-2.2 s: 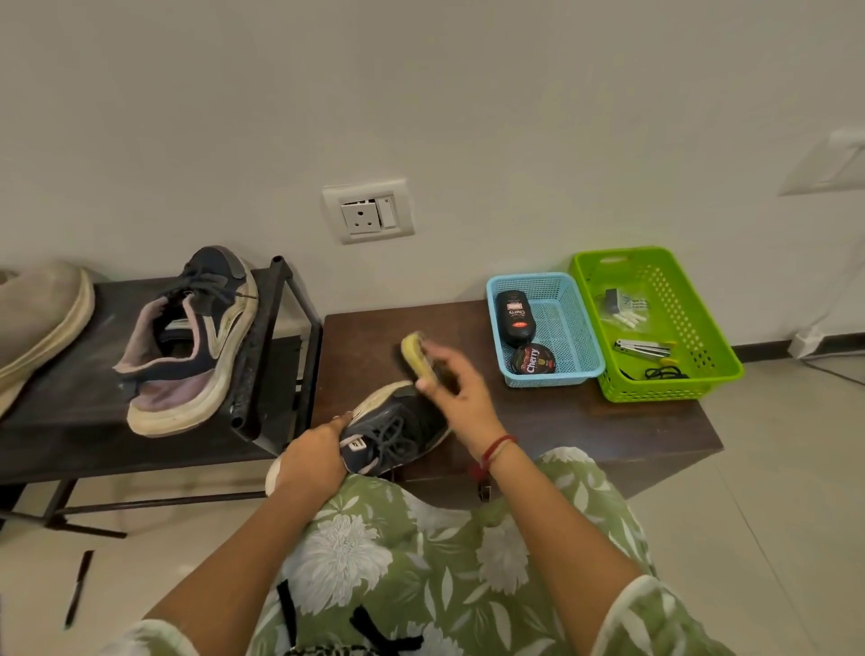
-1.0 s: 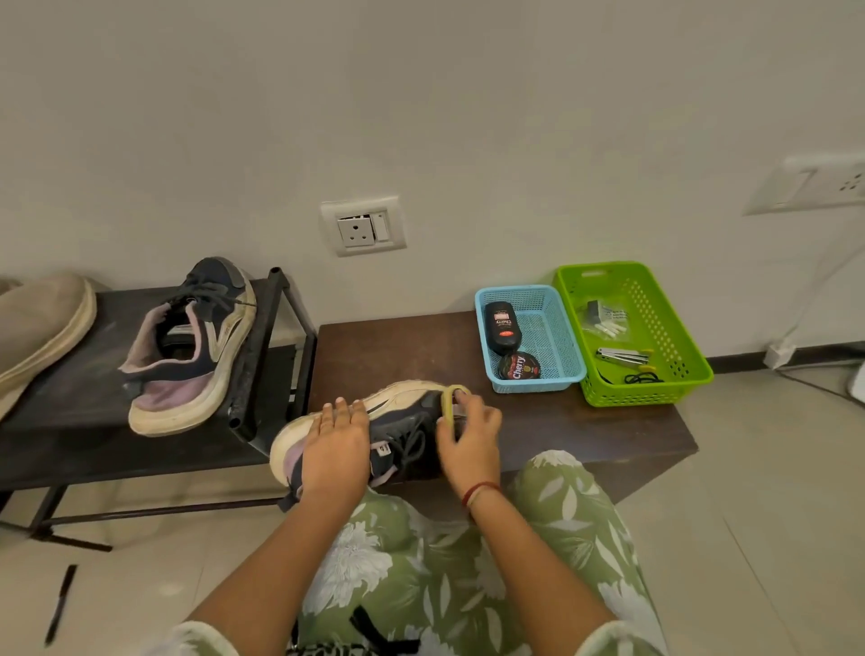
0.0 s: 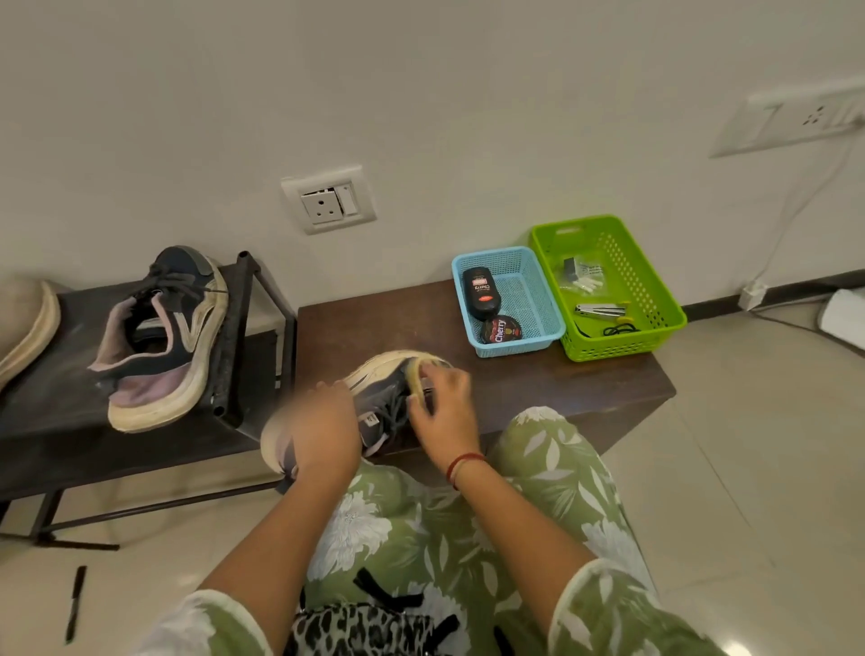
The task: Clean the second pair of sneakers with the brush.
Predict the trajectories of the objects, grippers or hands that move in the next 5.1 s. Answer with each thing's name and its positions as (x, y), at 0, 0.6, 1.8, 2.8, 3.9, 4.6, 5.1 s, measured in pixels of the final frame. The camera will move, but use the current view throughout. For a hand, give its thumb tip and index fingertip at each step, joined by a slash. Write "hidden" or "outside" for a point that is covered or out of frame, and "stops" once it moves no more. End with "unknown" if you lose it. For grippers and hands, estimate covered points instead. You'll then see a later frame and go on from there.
navy and lilac sneaker: (365, 410) (365, 405) (350, 417) (346, 436) (345, 438) (341, 453) (347, 440)
yellow shoe brush: (419, 383) (445, 420) (413, 384) (422, 390) (358, 474) (400, 415) (397, 453)
left hand: (343, 413)/(333, 374) (334, 414)/(328, 380) (318, 438)/(316, 406) (332, 452)/(298, 424) (336, 482)/(276, 427) (334, 479)/(274, 425) (341, 472)/(280, 419)
right hand: (413, 397)/(418, 367) (439, 397)/(446, 391) (409, 404)/(412, 351) (402, 392)/(422, 347) (353, 502)/(330, 451) (378, 425)/(380, 387) (384, 460)/(395, 432)

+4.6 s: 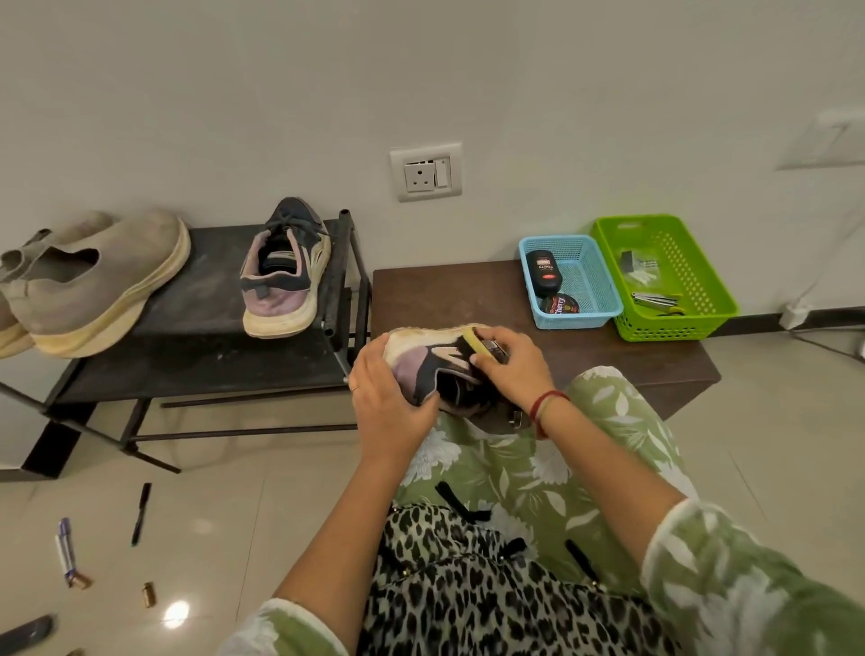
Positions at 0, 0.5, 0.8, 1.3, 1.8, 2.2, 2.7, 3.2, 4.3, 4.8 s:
navy and lilac sneaker: (443, 368) (445, 362) (447, 361) (440, 358) (433, 359) (436, 358) (431, 356) (438, 357) (428, 354) (416, 354)
yellow shoe brush: (487, 350) (481, 382) (488, 388) (475, 375) (460, 361) (502, 354) (455, 344) (466, 336) (444, 352) (432, 347)
right hand: (468, 355)/(471, 326) (470, 385)/(479, 366) (472, 387)/(479, 370) (462, 376)/(468, 357) (453, 364)/(461, 342) (495, 353)/(505, 343) (451, 350)/(450, 332) (462, 341)/(461, 324) (442, 364)/(441, 339) (435, 362)/(429, 335)

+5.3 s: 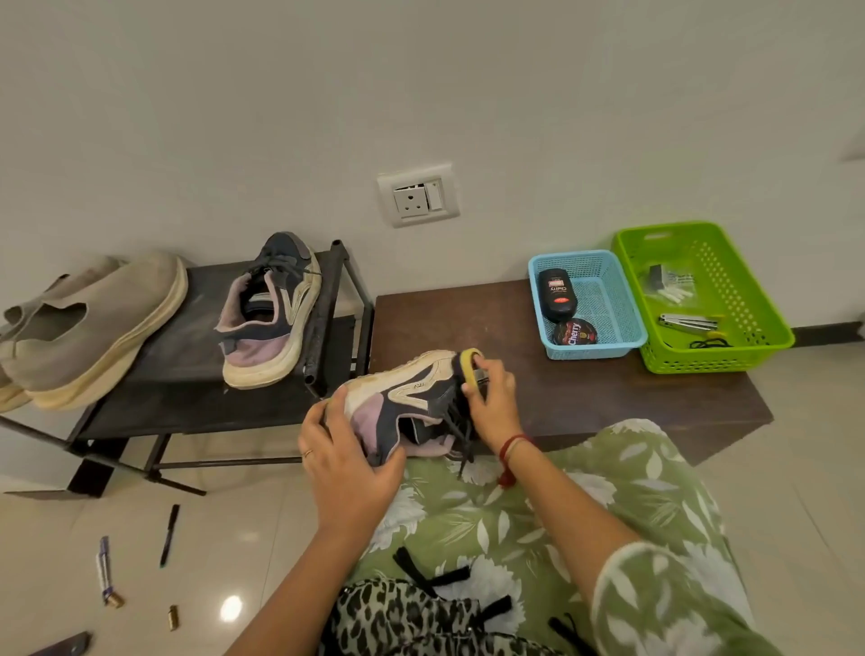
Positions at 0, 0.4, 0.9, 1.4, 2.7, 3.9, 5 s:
navy and lilac sneaker: (409, 403) (408, 407) (405, 409) (411, 406) (409, 403) (379, 431) (489, 391)
yellow shoe brush: (473, 373) (469, 365) (434, 388) (489, 381) (482, 384) (407, 446) (517, 355)
left hand: (399, 443)/(346, 391) (399, 445)/(346, 393) (400, 443)/(349, 393) (400, 444)/(348, 392) (400, 445)/(346, 391) (425, 472)/(339, 399) (532, 410)/(458, 317)
right hand: (468, 384)/(473, 359) (472, 376)/(472, 353) (434, 402)/(433, 374) (483, 389)/(493, 369) (477, 387)/(487, 374) (391, 406)/(396, 376) (506, 371)/(510, 304)

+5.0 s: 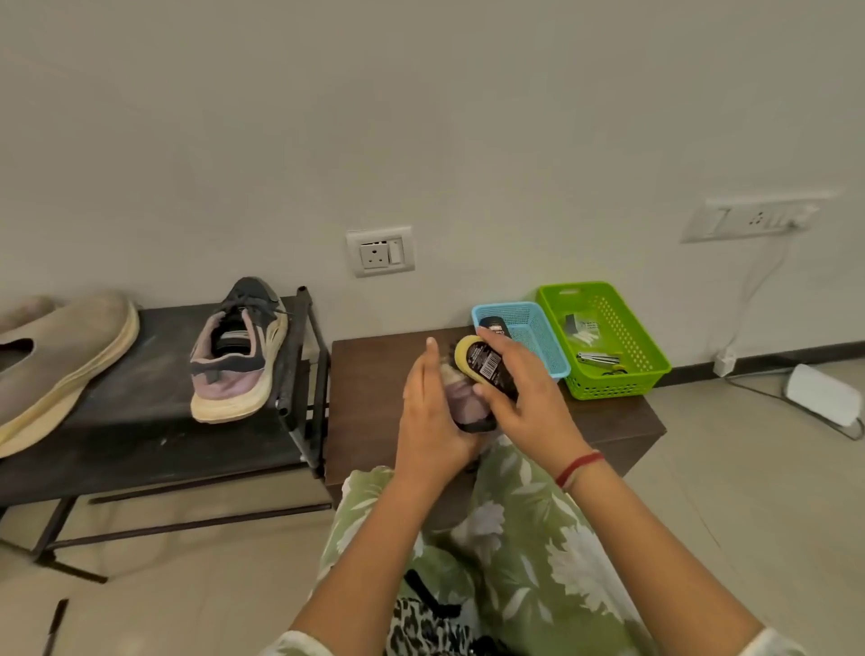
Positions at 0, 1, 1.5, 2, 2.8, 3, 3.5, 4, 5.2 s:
navy and lilac sneaker: (464, 400) (482, 380) (469, 378) (465, 387) (437, 378) (433, 380) (425, 403) (396, 417) (398, 433)
yellow shoe brush: (487, 368) (485, 340) (503, 336) (457, 347) (463, 338) (458, 342) (413, 365) (435, 390) (437, 398)
left hand: (500, 413)/(434, 342) (509, 396)/(468, 335) (493, 392)/(452, 331) (483, 392)/(446, 334) (458, 395)/(410, 341) (452, 396)/(403, 346) (445, 403)/(396, 356) (406, 451)/(351, 373) (409, 473)/(352, 417)
right hand: (478, 382)/(479, 328) (493, 351)/(472, 316) (497, 356)/(481, 316) (470, 358)/(441, 322) (464, 350)/(451, 313) (452, 357)/(440, 319) (418, 374)/(401, 333) (432, 394)/(434, 378) (435, 402)/(432, 375)

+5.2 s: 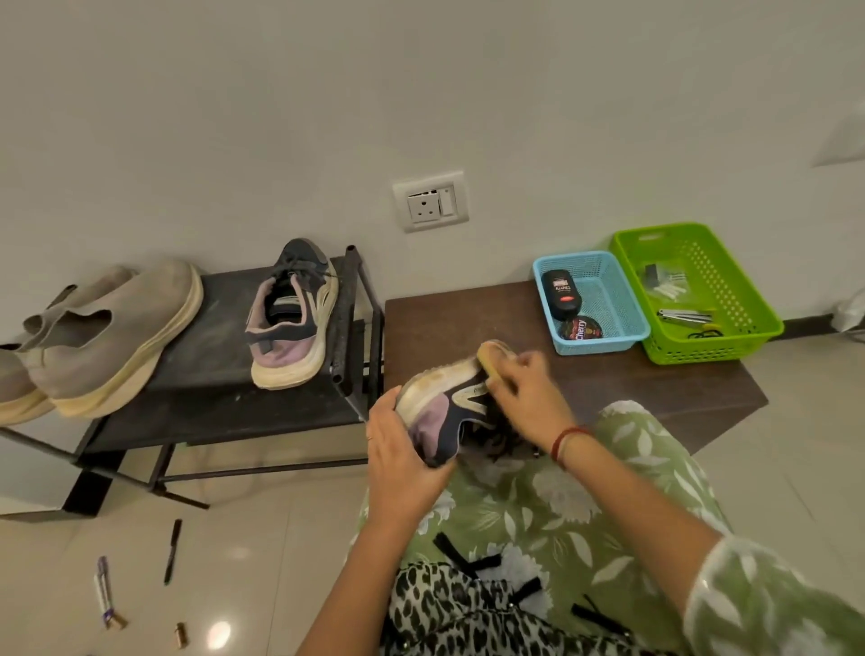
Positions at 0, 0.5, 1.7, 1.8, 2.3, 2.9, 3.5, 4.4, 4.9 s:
navy and lilac sneaker: (453, 406) (443, 411) (464, 401) (460, 400) (457, 396) (453, 378) (471, 376) (463, 361) (478, 370)
yellow shoe brush: (495, 367) (468, 378) (536, 368) (508, 372) (532, 374) (543, 371) (532, 387) (521, 388) (513, 383)
left hand: (464, 448)/(405, 389) (449, 453)/(394, 391) (447, 456)/(399, 389) (446, 453)/(395, 387) (444, 457)/(390, 392) (438, 407)/(405, 370) (424, 382)/(436, 398) (474, 383)/(461, 373) (483, 400)/(478, 389)
right hand: (492, 371)/(489, 342) (462, 394)/(453, 359) (530, 367)/(532, 349) (508, 375)/(508, 354) (523, 376)/(524, 362) (539, 357)/(540, 335) (524, 374)/(529, 367) (513, 373)/(536, 354) (517, 368)/(519, 379)

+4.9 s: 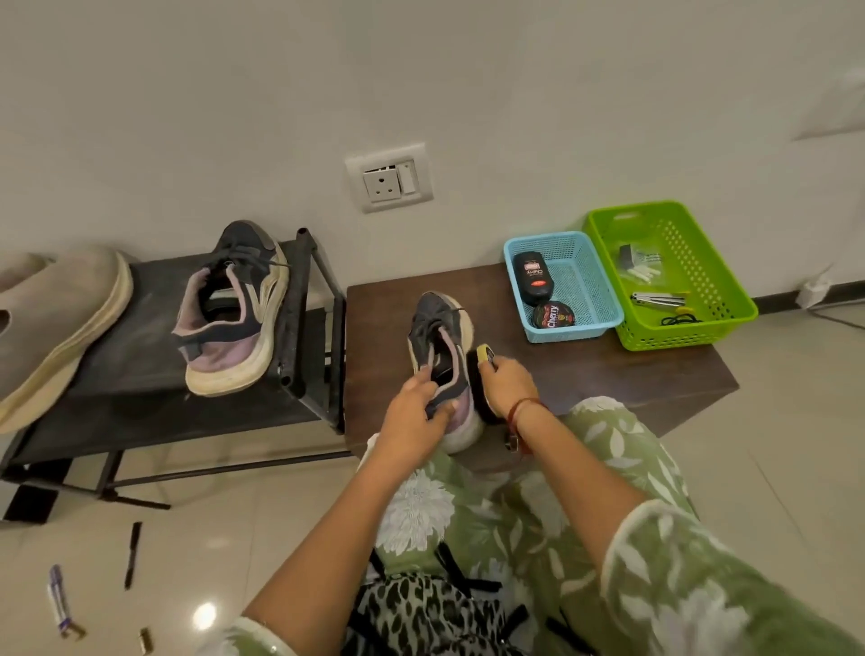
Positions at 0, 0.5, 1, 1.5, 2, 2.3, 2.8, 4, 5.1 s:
navy and lilac sneaker: (443, 365) (424, 365) (425, 364) (436, 372) (434, 351) (425, 376) (418, 379) (428, 392) (438, 392)
yellow shoe brush: (482, 376) (467, 381) (465, 376) (480, 420) (469, 432) (461, 396) (465, 423) (424, 299) (462, 336)
left hand: (449, 399)/(444, 385) (431, 400)/(430, 382) (437, 401)/(435, 388) (428, 393)/(424, 346) (432, 364)/(450, 339) (399, 388)/(423, 347) (397, 385)/(423, 349) (406, 396)/(438, 362) (420, 387)/(451, 361)
right hand: (486, 360)/(489, 371) (465, 368)/(468, 374) (460, 369)/(466, 358) (476, 411)/(486, 392) (464, 418)/(470, 405) (459, 391)/(461, 365) (450, 419)/(461, 394) (409, 296)/(409, 278) (450, 341)/(451, 321)

